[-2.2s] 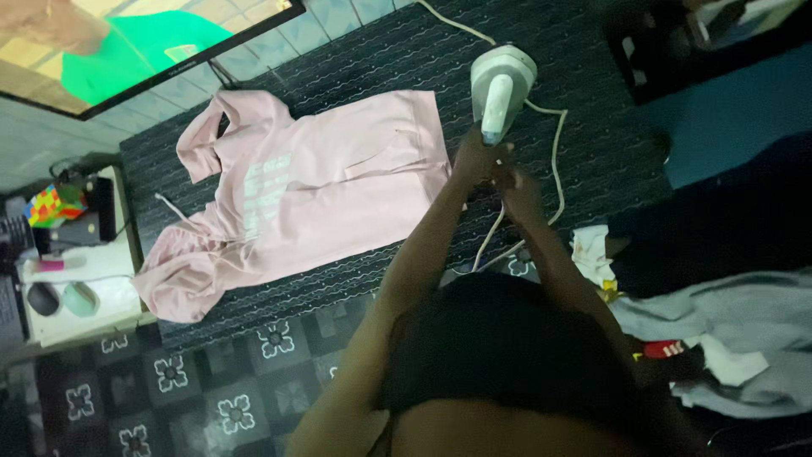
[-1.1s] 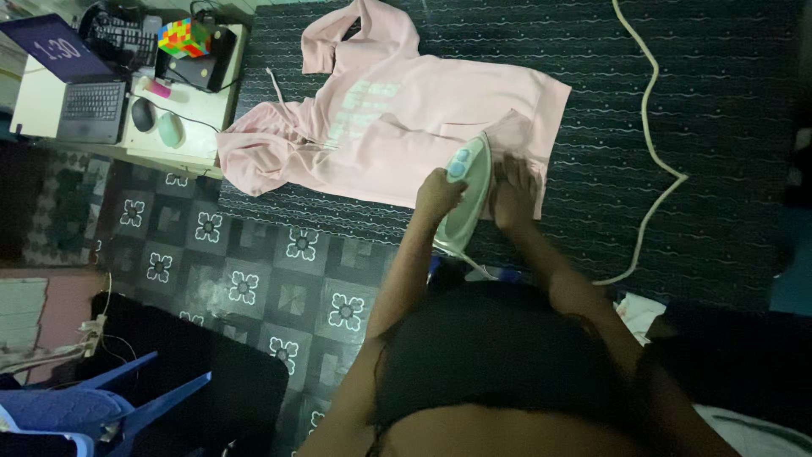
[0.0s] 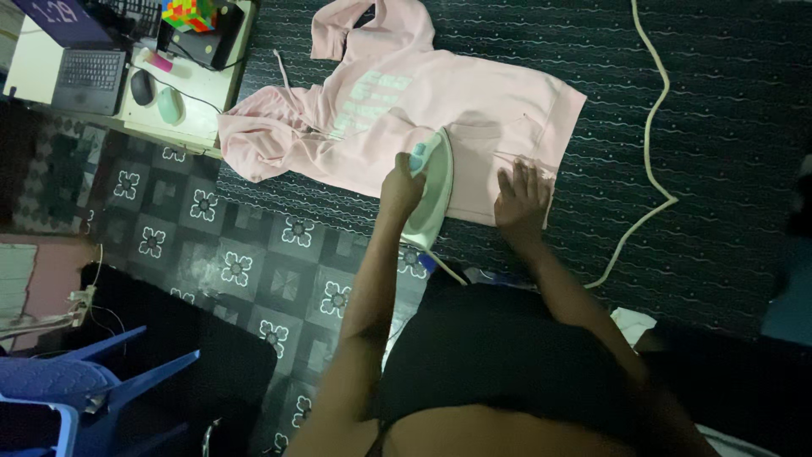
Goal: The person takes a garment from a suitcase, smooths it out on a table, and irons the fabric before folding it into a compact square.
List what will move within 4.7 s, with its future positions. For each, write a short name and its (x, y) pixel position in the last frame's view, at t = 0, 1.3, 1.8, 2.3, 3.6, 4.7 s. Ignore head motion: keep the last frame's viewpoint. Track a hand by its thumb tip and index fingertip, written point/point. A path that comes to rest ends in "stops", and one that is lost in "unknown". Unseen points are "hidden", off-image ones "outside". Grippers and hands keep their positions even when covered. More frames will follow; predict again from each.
white corded clothes iron: (430, 188) (383, 173) (391, 178) (391, 162) (366, 158) (547, 135)
left hand: (422, 172)/(409, 157) (376, 157)/(358, 148) (387, 169)/(373, 152) (388, 152)/(377, 135) (366, 151)/(351, 131) (518, 118)/(530, 131)
right hand: (501, 195)/(503, 170) (503, 194)/(504, 169) (456, 176)/(464, 150) (454, 176)/(462, 145) (456, 175)/(464, 145) (568, 182)/(604, 172)

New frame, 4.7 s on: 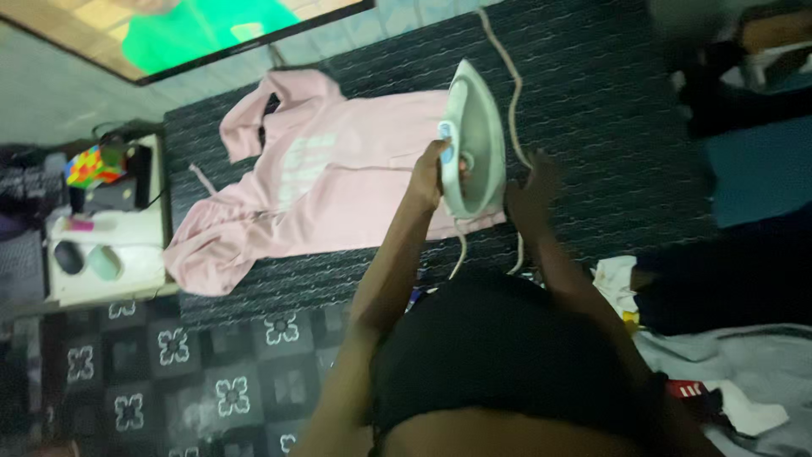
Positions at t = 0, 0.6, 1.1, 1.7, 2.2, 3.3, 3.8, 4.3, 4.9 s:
pink hoodie: (327, 184) (327, 184) (327, 184) (333, 169) (328, 166) (322, 211) (326, 209) (335, 210) (332, 216)
white corded clothes iron: (472, 146) (557, 115) stops
left hand: (442, 142)/(456, 149) (549, 162)/(549, 140) (415, 184)/(396, 163) (351, 217)/(328, 212) (304, 115)/(276, 108) (270, 257)/(263, 240) (288, 192)/(254, 188) (275, 210)/(260, 199) (257, 287)/(241, 294)
right hand: (507, 176)/(532, 156) (558, 181)/(557, 177) (497, 201)/(494, 189) (449, 192)/(446, 175) (470, 124)/(464, 95) (488, 201)/(480, 196) (436, 205)/(435, 180) stops

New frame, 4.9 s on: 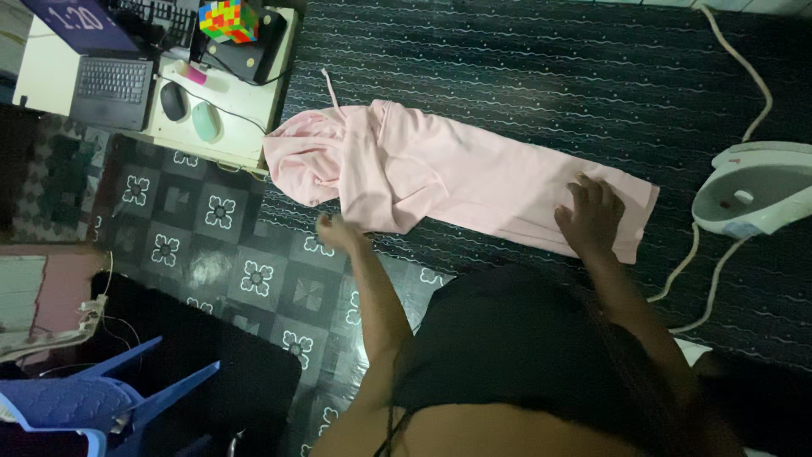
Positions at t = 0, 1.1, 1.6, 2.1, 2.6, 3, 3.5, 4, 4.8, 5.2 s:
pink hoodie: (444, 175) (446, 178) (460, 163) stops
white corded clothes iron: (755, 189) (755, 189) (755, 189) (755, 189) (755, 189) (774, 190) (694, 175) (590, 189) (464, 163) (489, 177)
left hand: (341, 211)/(323, 210) (371, 134)/(369, 138) (411, 133)/(396, 110) (411, 126)/(393, 105) (605, 200)/(621, 168) (750, 251)/(739, 212) (678, 209)/(670, 204) (605, 178)/(582, 186) (462, 138)/(448, 151) (488, 165)/(475, 168)
right hand: (559, 210)/(571, 186) (559, 213)/(574, 188) (560, 210)/(574, 186) (565, 184)/(578, 161) (623, 234)/(632, 216) (713, 261)/(722, 243) (724, 217)/(740, 207) (600, 195)/(614, 158) (606, 196)/(619, 161) (553, 172)/(566, 139)

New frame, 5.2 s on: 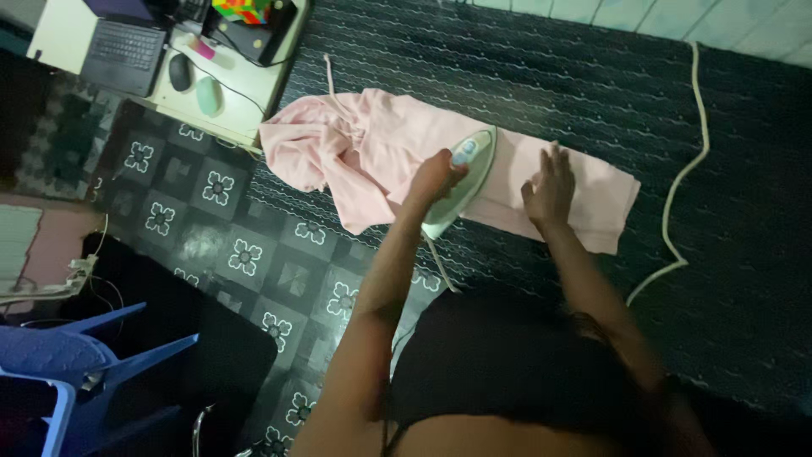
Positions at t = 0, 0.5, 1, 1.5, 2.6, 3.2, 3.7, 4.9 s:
white corded clothes iron: (463, 178) (396, 158) (396, 136) (404, 138) (656, 172) (734, 198) (721, 215) (721, 215)
left hand: (465, 167)/(454, 168) (393, 146)/(392, 140) (393, 115)/(385, 120) (398, 109)/(393, 123) (628, 172)/(636, 177) (668, 226)/(677, 213) (615, 240)/(629, 209) (384, 157)/(372, 125)
right hand: (529, 182)/(545, 152) (515, 186)/(530, 153) (513, 184)/(530, 153) (513, 184)/(530, 154) (640, 246)/(658, 241) (696, 257)/(712, 256) (611, 247)/(610, 245) (429, 185)/(435, 166)

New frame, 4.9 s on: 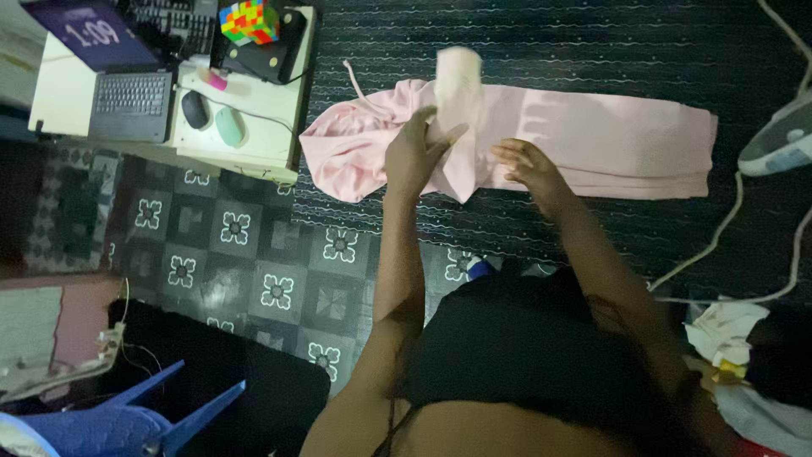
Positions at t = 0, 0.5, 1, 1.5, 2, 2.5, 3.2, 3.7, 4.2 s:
pink hoodie: (488, 140) (512, 127) (527, 129) (513, 125) (512, 130) (508, 135) (507, 133) (514, 133) (514, 133)
left hand: (452, 140)/(433, 110) (492, 175)/(491, 145) (460, 119)/(457, 109) (516, 165)/(513, 138) (496, 170)/(497, 154) (450, 95)/(449, 93) (479, 161)/(482, 159) (526, 156)/(519, 119) (488, 120)/(469, 96)
right hand: (509, 159)/(502, 141) (588, 120)/(583, 91) (751, 133)/(757, 124) (647, 145)/(665, 137) (689, 130)/(708, 121) (685, 134)/(698, 125) (673, 152)/(701, 124) (581, 160)/(628, 120) (579, 160)/(627, 118)

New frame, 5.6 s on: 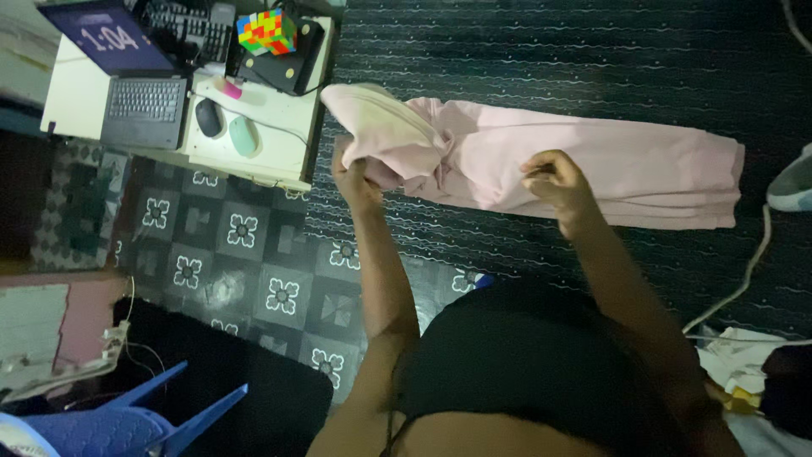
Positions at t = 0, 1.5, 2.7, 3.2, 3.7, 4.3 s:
pink hoodie: (514, 159) (596, 169) (598, 167) (586, 168) (599, 161) (598, 164)
left hand: (367, 153)/(360, 141) (488, 114)/(488, 101) (522, 140)/(525, 123) (499, 99)/(494, 102) (551, 135)/(556, 133) (511, 151)/(503, 122)
right hand: (528, 185)/(531, 169) (598, 214)/(606, 203) (586, 179)/(631, 143) (596, 173)/(597, 152) (609, 157)/(613, 135) (574, 178)/(576, 149)

